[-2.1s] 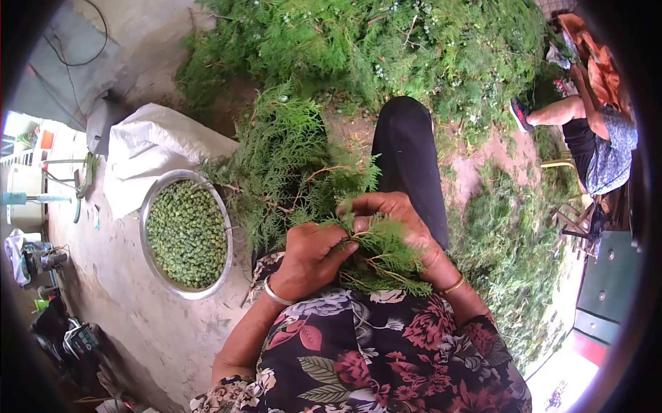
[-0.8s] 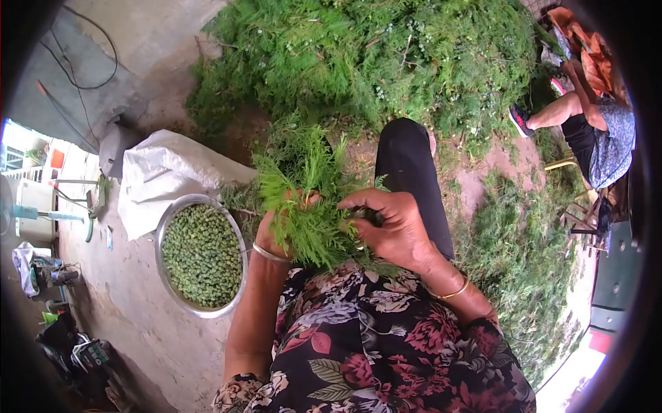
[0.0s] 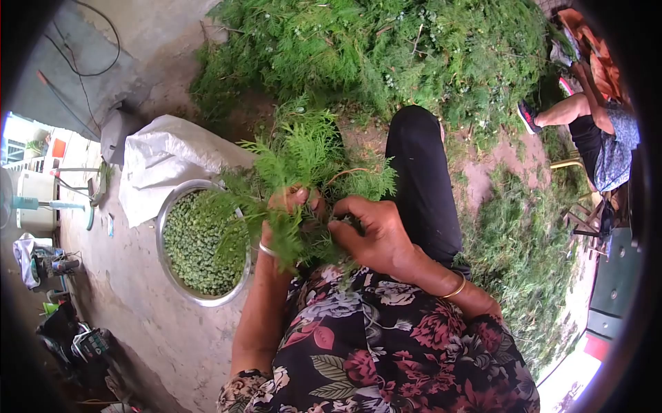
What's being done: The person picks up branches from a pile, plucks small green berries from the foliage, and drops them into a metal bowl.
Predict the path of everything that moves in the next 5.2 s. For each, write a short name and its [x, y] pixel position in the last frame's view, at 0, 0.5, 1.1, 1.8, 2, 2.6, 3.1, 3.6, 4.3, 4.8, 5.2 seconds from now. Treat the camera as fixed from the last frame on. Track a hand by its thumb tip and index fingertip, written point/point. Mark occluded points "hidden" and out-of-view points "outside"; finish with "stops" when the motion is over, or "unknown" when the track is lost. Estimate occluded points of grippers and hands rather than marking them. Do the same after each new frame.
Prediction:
leafy cypress sprig: [279, 206] [271, 227] [269, 231] [263, 218] [268, 224] [299, 233] [264, 227] [312, 242] [272, 231] [328, 229] [261, 224]
handful of green berries: [339, 229] [333, 232] [332, 233] [377, 217] [377, 228] [372, 216] [367, 206] [363, 209] [358, 212] [369, 202] [377, 195]
left hand: [303, 190]/[310, 202] [290, 204]/[304, 217] [290, 203]/[307, 218] [276, 193]/[290, 204] [287, 208]/[301, 211] [319, 202]/[315, 198] [299, 202]/[308, 208] [333, 216]/[325, 191] [307, 197]/[305, 189] [331, 194]/[330, 190] [287, 189]/[293, 192]
right hand: [334, 230]/[337, 220] [323, 240]/[324, 231] [321, 240]/[323, 227] [381, 202]/[360, 201] [370, 203]/[356, 201] [331, 209]/[327, 193] [358, 181]/[343, 184] [334, 187]/[337, 178] [350, 180]/[344, 180] [341, 187]/[343, 178] [375, 173]/[362, 171]

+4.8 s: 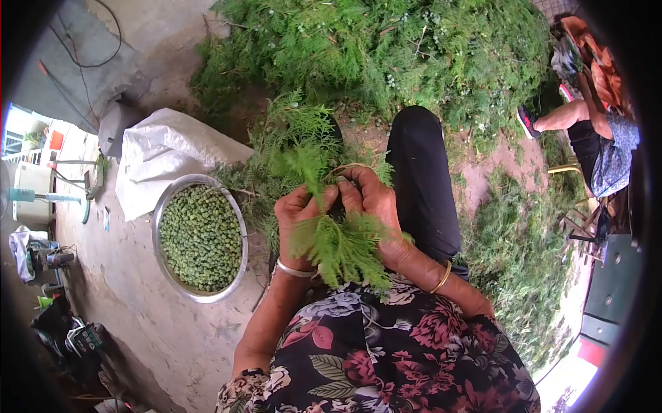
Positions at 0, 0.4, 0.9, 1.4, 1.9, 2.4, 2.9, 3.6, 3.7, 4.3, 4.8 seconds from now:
leafy cypress sprig: [331, 225] [263, 219] [262, 210] [263, 210] [259, 215] [259, 234] [253, 230] [272, 246] [287, 257] [349, 242] hidden
handful of green berries: [372, 200] [381, 192] [414, 234] [382, 242] [397, 293] [335, 229] [319, 247] [326, 235] [335, 239] [467, 168] [373, 161]
left hand: [335, 191]/[333, 187] [290, 184]/[295, 188] [290, 179]/[295, 183] [286, 177]/[300, 190] [286, 181]/[298, 193] [290, 189]/[296, 194] [275, 194]/[292, 197] [295, 198]/[300, 202] [300, 199]/[301, 198] [359, 224]/[350, 206] [395, 260]/[398, 222]
right hand: [345, 183]/[347, 175] [379, 170]/[367, 168] [380, 246]/[381, 225] [362, 244]/[362, 229] [373, 294]/[364, 282] [311, 238]/[315, 234] [297, 255]/[306, 245] [306, 245]/[302, 231] [316, 244]/[312, 236] [485, 141]/[453, 164] [375, 135]/[359, 139]

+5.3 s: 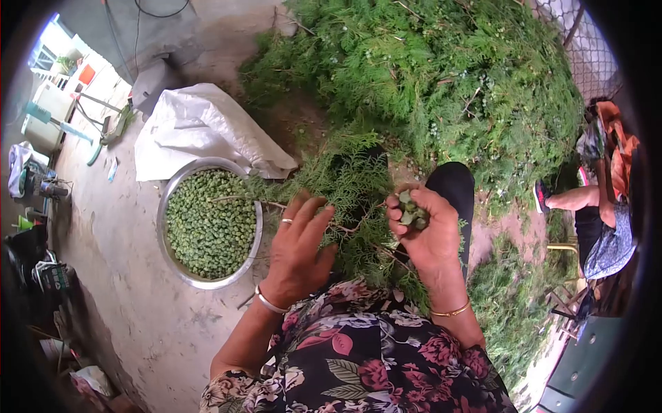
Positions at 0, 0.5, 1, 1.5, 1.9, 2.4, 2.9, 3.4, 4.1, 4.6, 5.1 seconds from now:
long cypress branch: [350, 212] [350, 212] [350, 212] [350, 212] [350, 212] [343, 217] [372, 226] [384, 227] [386, 244] stops
handful of green berries: [412, 212] [384, 210] [368, 231] [315, 269] hidden hidden hidden hidden hidden hidden hidden
small cypress sprig with berries: hidden hidden hidden hidden hidden hidden hidden hidden [398, 185] [413, 212] [426, 221]
left hand: [324, 239]/[331, 208] [303, 245]/[292, 203] [298, 235]/[314, 224] [305, 238]/[316, 229] [332, 245]/[346, 241] [203, 209]/[189, 195] [372, 198]/[379, 183] [379, 197]/[381, 189] [390, 179]/[390, 184] [369, 182]/[374, 187] [373, 168]/[388, 174]
right hand: [414, 192]/[403, 192] [388, 185]/[369, 186] [371, 216]/[357, 209] [309, 267]/[299, 247] [307, 254]/[324, 216] [363, 266]/[365, 242] [362, 274]/[366, 248] [366, 271]/[371, 251] [402, 215]/[410, 200] [404, 212]/[410, 203] [411, 217]/[409, 212]

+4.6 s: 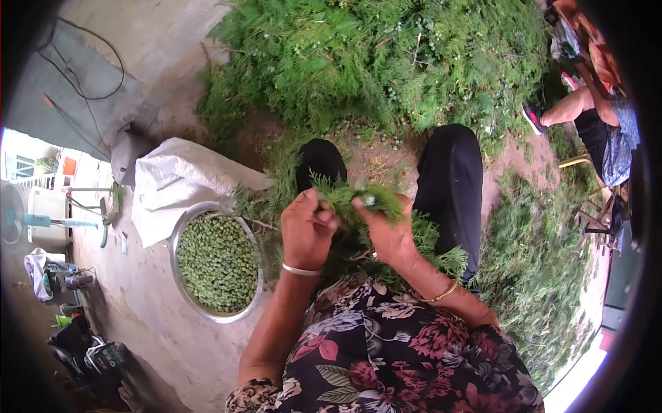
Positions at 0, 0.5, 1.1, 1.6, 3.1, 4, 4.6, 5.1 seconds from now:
long cypress branch: [341, 248] [341, 248] [341, 248] [341, 248] [283, 190] outside [319, 224] [336, 225]
small cypress sprig with berries: [367, 199] [377, 208] [370, 208] [352, 216] [440, 170] hidden hidden hidden
few green berries: hidden [294, 192] [325, 206] hidden hidden hidden hidden hidden
left hand: [306, 189]/[314, 191] [283, 183]/[301, 182] [336, 212]/[333, 201] [334, 219]/[337, 223] [228, 205]/[221, 194] [201, 38]/[204, 30] [413, 299]/[429, 262] [391, 306]/[406, 284]
right hand: [356, 203]/[363, 191] [356, 210]/[357, 203] [352, 223]/[350, 221] [352, 228]/[348, 226] [442, 187]/[440, 174] [352, 225]/[359, 162] [405, 223]/[412, 201] [387, 224]/[398, 225]

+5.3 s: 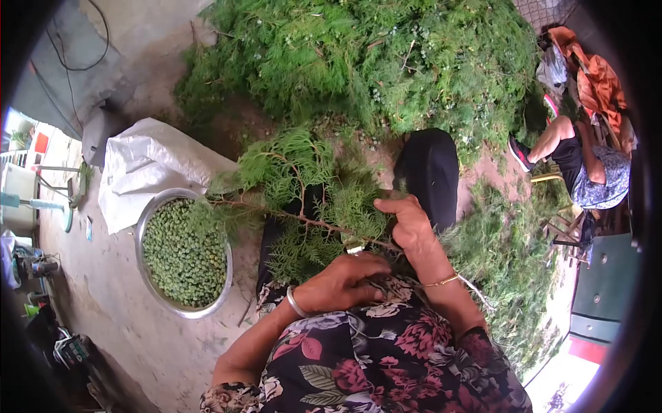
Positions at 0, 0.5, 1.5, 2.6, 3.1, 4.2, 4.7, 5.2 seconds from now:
long cypress branch: [316, 217] [339, 218] [336, 222] [364, 220] [347, 240] [366, 235] [379, 228] [331, 225]
few green berries: hidden hidden [277, 116] [359, 212] hidden hidden [344, 179] hidden
left hand: [378, 297]/[389, 271] [338, 191]/[337, 175] [264, 113]/[276, 110] [357, 216]/[362, 210] [390, 200]/[388, 195] [386, 211]/[380, 203] [337, 171]/[351, 186] [184, 235]/[182, 224]
right hand: [377, 197]/[380, 191] [385, 208]/[388, 197] [397, 227]/[392, 224] [389, 228]/[391, 221] [382, 229]/[388, 224] [384, 234]/[382, 223] [390, 233]/[394, 214] [439, 290]/[452, 272]

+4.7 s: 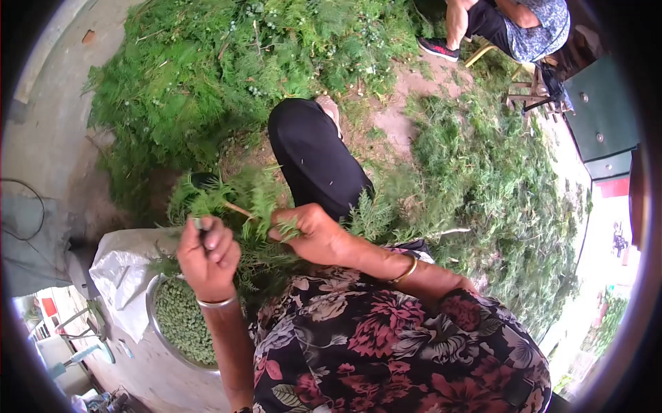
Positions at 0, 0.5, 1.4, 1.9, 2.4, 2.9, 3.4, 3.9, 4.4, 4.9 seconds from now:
long cypress branch: [269, 237] [251, 248] outside [272, 6] [196, 77] [196, 145] [228, 75] [488, 62] hidden hidden
left hand: [190, 221]/[206, 226] [164, 317]/[159, 309] [203, 284]/[203, 280] [178, 252]/[172, 248] [197, 124]/[181, 126] [119, 195]/[114, 203] [186, 327]/[184, 328] [136, 236]/[136, 234] [178, 224]/[167, 218] [221, 107]/[210, 98]
right hand: [279, 238]/[273, 217] [386, 255]/[392, 228] [412, 157]/[394, 153] [394, 175]/[396, 189] [388, 223]/[386, 219] [373, 211]/[382, 226] [374, 190]/[380, 208] [535, 159]/[529, 160] [488, 162]/[483, 147] [246, 127]/[242, 122]

